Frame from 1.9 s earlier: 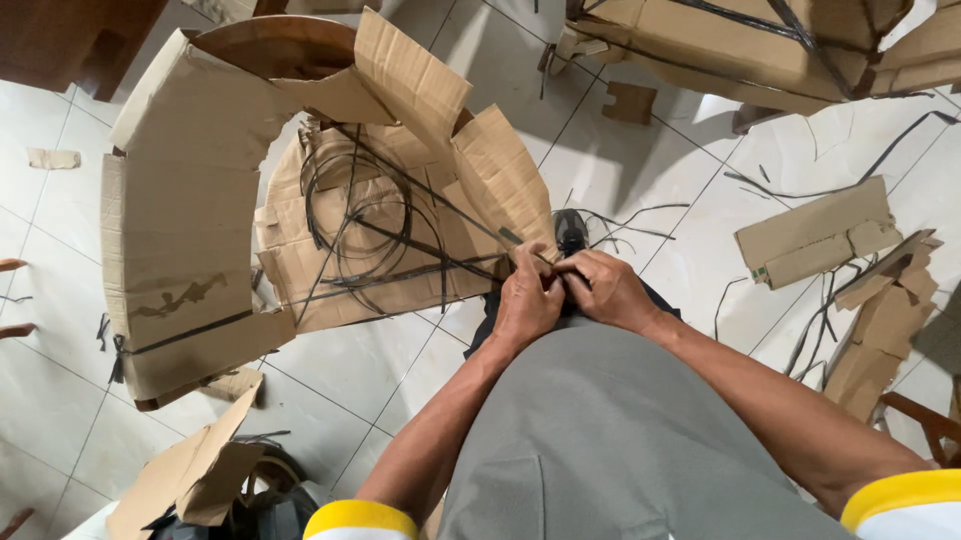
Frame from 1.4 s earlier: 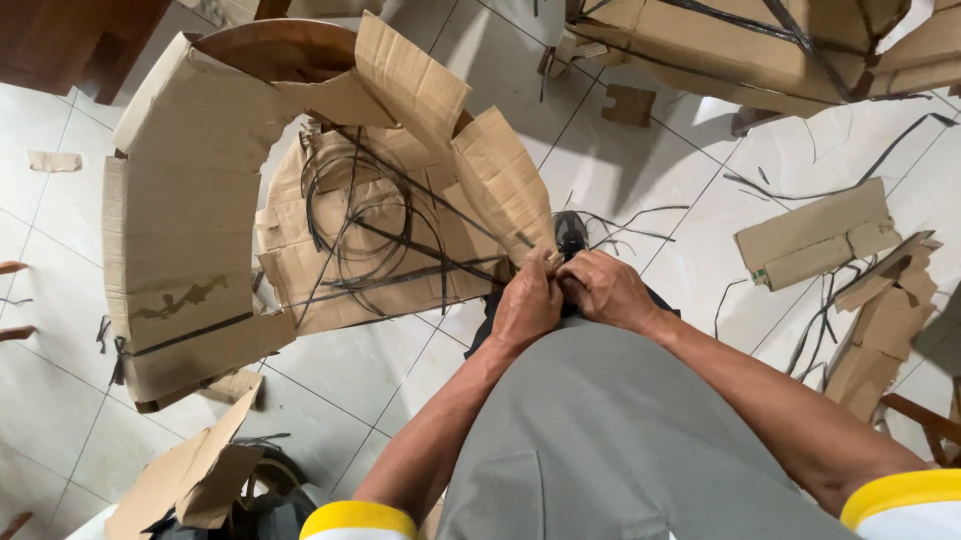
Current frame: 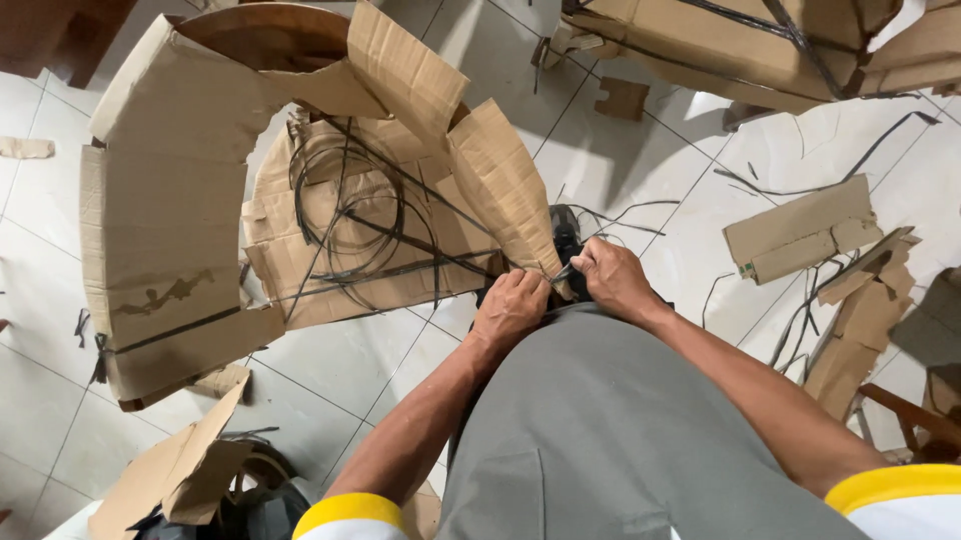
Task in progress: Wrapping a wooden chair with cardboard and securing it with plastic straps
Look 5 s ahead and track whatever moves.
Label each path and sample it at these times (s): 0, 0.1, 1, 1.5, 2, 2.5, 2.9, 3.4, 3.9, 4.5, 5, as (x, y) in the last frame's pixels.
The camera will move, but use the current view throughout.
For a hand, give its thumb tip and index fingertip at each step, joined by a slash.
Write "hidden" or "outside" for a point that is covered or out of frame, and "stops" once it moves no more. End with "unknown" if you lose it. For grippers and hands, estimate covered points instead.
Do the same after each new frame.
creased brown cardboard sheet: (464, 153) (464, 153) (448, 143) (450, 156) (449, 136) (453, 131) (448, 131) (431, 120) (445, 108) (422, 127) (429, 145)
black plastic strap: (559, 276) (558, 278) (501, 265) stops
left hand: (542, 287)/(539, 293) (543, 288)/(539, 293) (528, 200)/(489, 184) (547, 211)/(492, 186) (463, 169)/(463, 178) (452, 157)/(479, 161) (443, 173)/(471, 183) (402, 134)/(417, 145) (395, 111)/(433, 127) (455, 120)/(437, 117) (518, 150)/(460, 130)
right hand: (570, 259)/(586, 267) (572, 257)/(585, 265) (494, 195)/(512, 165) (439, 131)/(429, 55) (448, 108)/(453, 81) (433, 111)/(440, 76) (427, 109)/(434, 70) (433, 108)/(440, 72) (439, 113)/(447, 75) (447, 94)/(459, 73) (440, 87)/(457, 80)

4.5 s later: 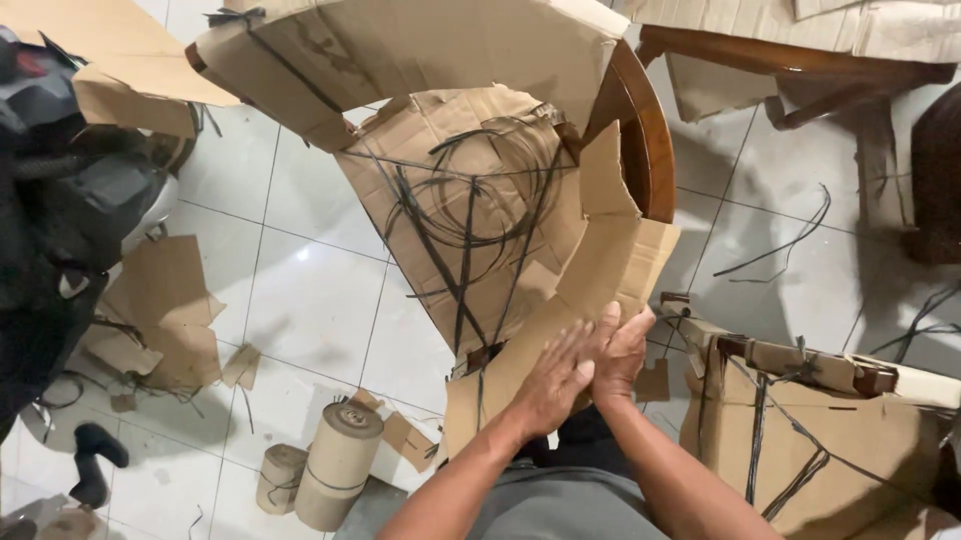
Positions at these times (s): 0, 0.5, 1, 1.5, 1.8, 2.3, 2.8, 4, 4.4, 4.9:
creased brown cardboard sheet: (578, 300) (560, 303) (545, 302) (544, 279) (560, 297) (554, 316) (557, 317) (565, 322) (510, 317) (491, 310)
black plastic strap: hidden hidden hidden (490, 215) (465, 198) (580, 367) (561, 388) (562, 438) (486, 425) (508, 372)
left hand: (596, 364)/(593, 322) (584, 407)/(586, 336) (561, 392)/(569, 325) (559, 386)/(571, 322) (563, 394)/(578, 326) (579, 392)/(570, 345) (543, 354)/(549, 366) (558, 298)/(557, 312) (567, 318)/(560, 327) (527, 318)/(526, 322)
right hand: (615, 306)/(637, 306) (621, 310)/(630, 316) (517, 270)/(516, 255) (512, 245)/(506, 246) (494, 198)/(502, 196) (594, 413)/(593, 419) (587, 444)/(584, 439) (638, 481)/(636, 496) (592, 427)/(596, 414) (565, 358)/(556, 370)

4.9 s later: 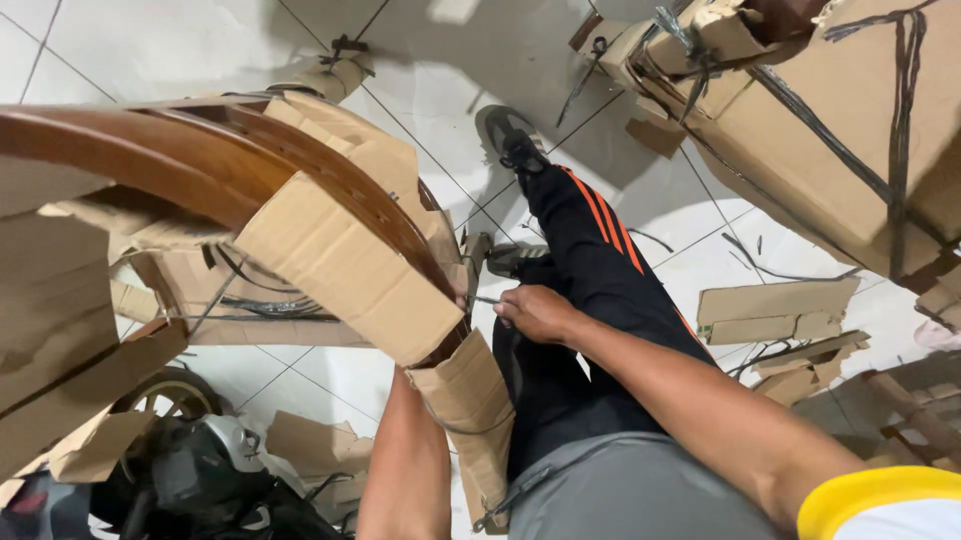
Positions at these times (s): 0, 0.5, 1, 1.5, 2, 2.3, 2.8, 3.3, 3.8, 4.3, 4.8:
creased brown cardboard sheet: (413, 322) (416, 362) (383, 411) stops
black plastic strap: (478, 360) (499, 396) (480, 465) (444, 441) (457, 479) (465, 446) (462, 444) (465, 449) (464, 457) (474, 457) (478, 443)
left hand: (451, 284)/(462, 276) (405, 398)/(417, 365) (461, 461)/(448, 449) (427, 463)/(430, 436) (472, 445)/(472, 423) (479, 413)/(479, 400) (475, 400)/(468, 397) (473, 433)/(453, 428) (470, 455)/(455, 439) (470, 477)/(461, 455) (461, 461)/(453, 458)
right hand: (497, 307)/(504, 323) (547, 340)/(562, 353) (487, 445)/(513, 457) (474, 462)/(475, 448) outside (449, 505)/(472, 511) (459, 531)/(467, 532) (481, 478)/(478, 484) (493, 468)/(495, 467) (520, 441)/(513, 446) (521, 422)/(511, 430)

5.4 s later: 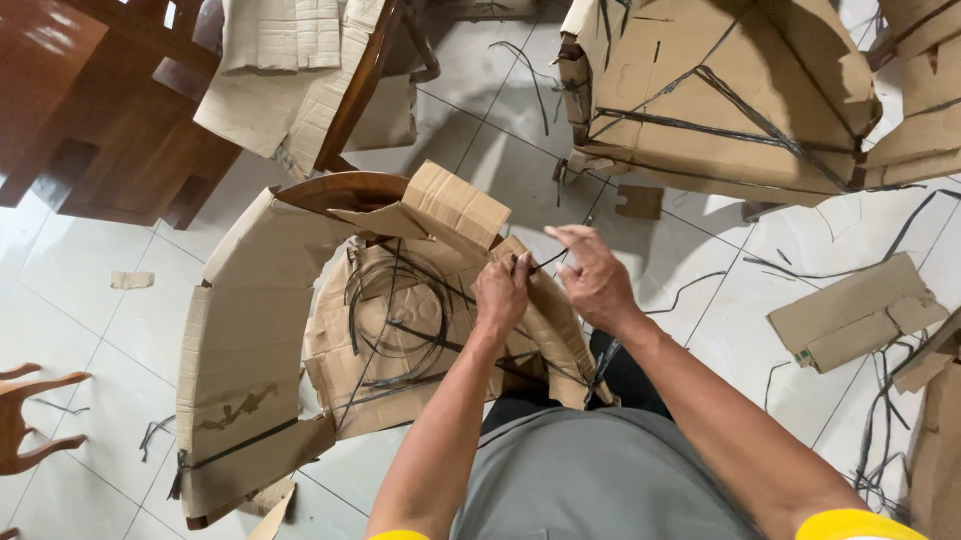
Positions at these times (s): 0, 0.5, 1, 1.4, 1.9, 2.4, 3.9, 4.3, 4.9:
black plastic strap: (541, 264) (521, 269) (523, 275) (522, 268) (535, 258) (532, 261) (517, 253) stops
left hand: (527, 262)/(525, 280) (514, 255)/(517, 275) (508, 255)/(499, 254) (516, 277)/(511, 298) (513, 255)/(529, 265) (503, 256)/(516, 273) (517, 255)/(511, 252) (510, 259)/(496, 240) (517, 273)/(505, 244)
right hand: (564, 268)/(552, 230) (522, 280)/(521, 265) (529, 274)/(537, 276) (529, 260)/(543, 258) (571, 217)/(571, 248) (581, 221)/(569, 235) (527, 261)/(525, 253) (521, 260)/(517, 255) (518, 268)/(522, 266)

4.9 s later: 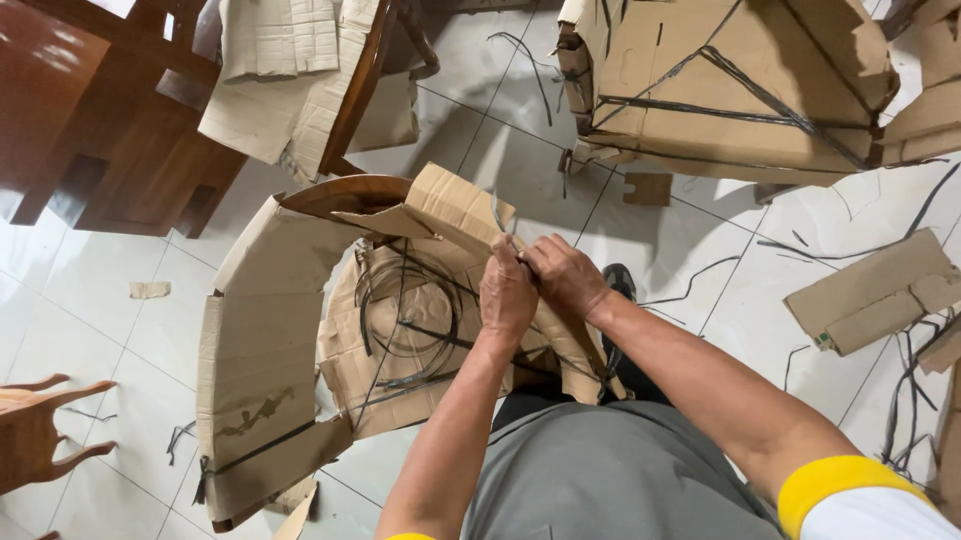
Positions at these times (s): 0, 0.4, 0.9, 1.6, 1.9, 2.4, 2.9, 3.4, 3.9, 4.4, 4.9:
left hand: (523, 268)/(510, 239) (509, 276)/(514, 269) (528, 266)/(515, 272) (524, 270)/(517, 265) (524, 269)/(521, 264) (518, 268)/(515, 268) (523, 268)/(520, 277) (523, 275)/(520, 278) (525, 284)/(516, 284) (526, 282)/(525, 289) (540, 364)/(535, 363)
right hand: (524, 263)/(528, 260) (530, 259)/(529, 266) (527, 262)/(529, 267) (525, 257)/(530, 264) (526, 257)/(531, 264) (526, 258)/(530, 267) (528, 257)/(528, 264) (525, 257)/(529, 262) (533, 247)/(543, 255) (542, 237)/(549, 246) (460, 257)/(447, 205)

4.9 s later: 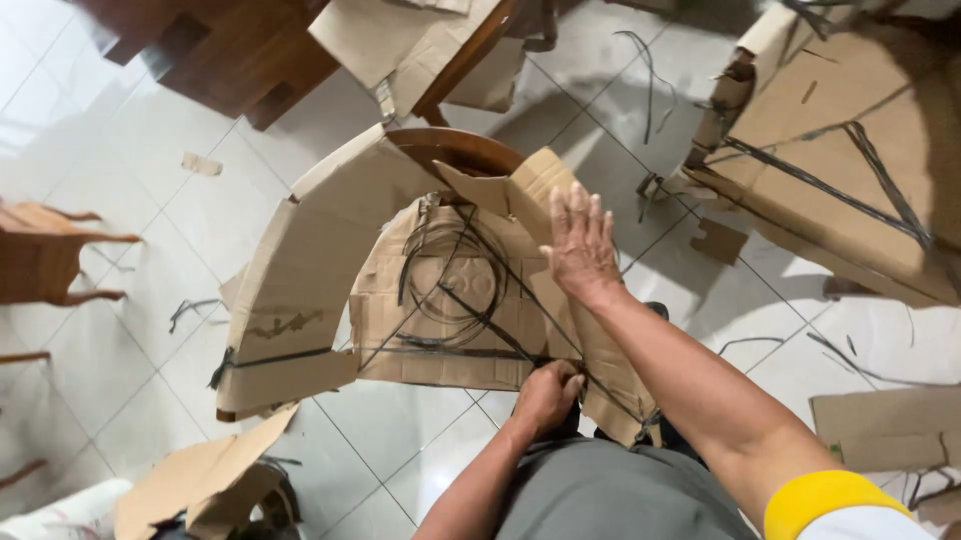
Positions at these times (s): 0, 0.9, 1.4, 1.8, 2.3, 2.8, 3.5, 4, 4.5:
left hand: (581, 379)/(573, 375) (501, 455)/(504, 463) outside outside outside outside outside (355, 525)/(365, 526) (347, 526)/(360, 524)
right hand: (548, 249)/(560, 193) (540, 214)/(574, 203) (557, 315)/(576, 265) (578, 402)/(570, 371) (598, 524)/(580, 509) (561, 489)/(552, 473) outside/(349, 527) unknown

